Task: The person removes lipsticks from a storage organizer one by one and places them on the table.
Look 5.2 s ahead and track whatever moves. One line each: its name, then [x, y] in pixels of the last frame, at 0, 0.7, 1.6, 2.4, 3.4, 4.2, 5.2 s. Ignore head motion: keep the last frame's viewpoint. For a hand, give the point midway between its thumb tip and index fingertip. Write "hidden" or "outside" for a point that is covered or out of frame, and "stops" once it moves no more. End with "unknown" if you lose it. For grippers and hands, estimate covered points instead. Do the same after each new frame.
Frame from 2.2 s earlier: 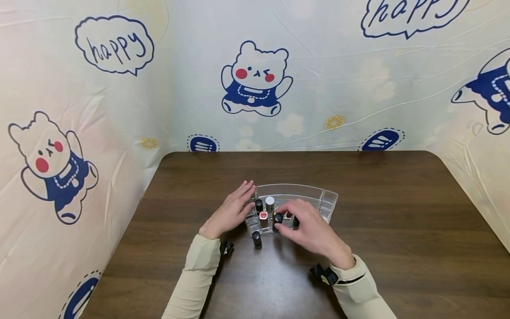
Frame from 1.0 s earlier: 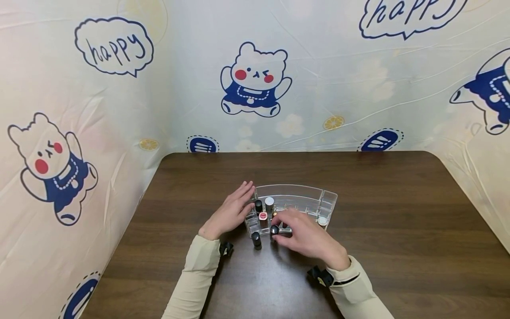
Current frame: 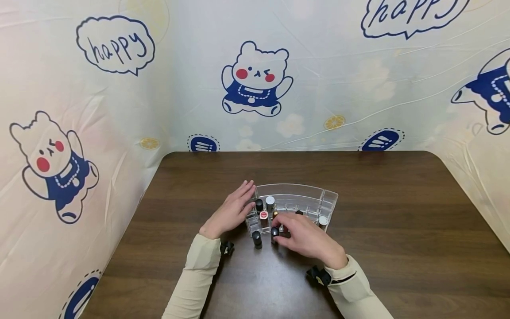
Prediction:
right hand: [266, 234] [264, 234] [264, 235] [271, 227] [295, 210] [291, 218] [290, 219]

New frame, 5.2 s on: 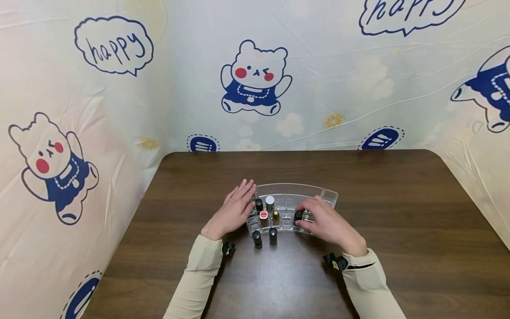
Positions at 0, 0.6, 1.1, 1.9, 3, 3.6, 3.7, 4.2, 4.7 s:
black lipstick with flat cap: [298, 217] [299, 216] [299, 216] [300, 215] [299, 216] [296, 220] [295, 221] [293, 224] [291, 227]
right hand: [290, 218] [290, 218] [290, 217] [292, 215] [291, 216] [288, 220] [287, 221] [286, 225] [284, 227]

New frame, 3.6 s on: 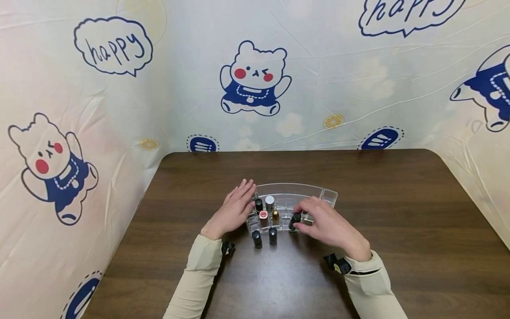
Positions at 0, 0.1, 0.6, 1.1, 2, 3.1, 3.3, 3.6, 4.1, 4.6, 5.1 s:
black lipstick with flat cap: [295, 221] [294, 221] [292, 225] [290, 227] stops
right hand: [287, 221] [286, 221] [285, 225] [283, 227] [283, 229] [281, 230] [282, 230] [282, 230] [281, 231] [283, 226] [293, 217]

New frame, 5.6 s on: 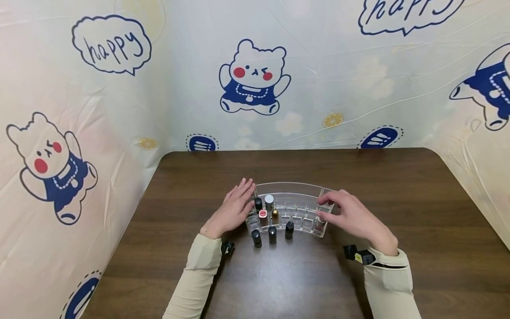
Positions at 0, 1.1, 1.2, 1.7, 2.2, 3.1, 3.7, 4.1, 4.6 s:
right hand: [311, 210] [314, 224] [314, 223] [314, 223] [314, 223] [314, 221] stops

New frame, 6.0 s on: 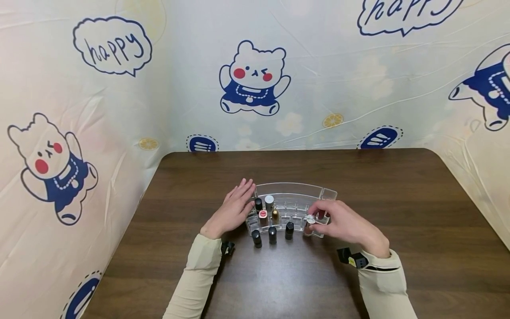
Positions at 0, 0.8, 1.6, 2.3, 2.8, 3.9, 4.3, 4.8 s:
right hand: [303, 224] [300, 229] [300, 230] [300, 231] [300, 231] [298, 217] [292, 207] [277, 201]

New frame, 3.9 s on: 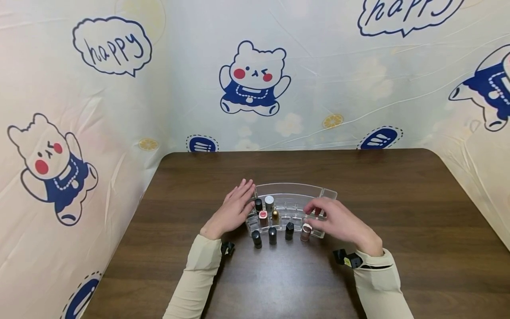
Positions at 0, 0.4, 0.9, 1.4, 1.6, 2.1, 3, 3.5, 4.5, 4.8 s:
tall lip gloss tube with silver cap: [269, 205] [269, 205] [269, 205] [269, 205] [269, 205] [269, 203] [269, 202] [269, 200] [282, 190] [287, 190]
right hand: [298, 218] [292, 208] [277, 201] [260, 201] [259, 203] [260, 205] [262, 205] [261, 202] [274, 189] [280, 189]

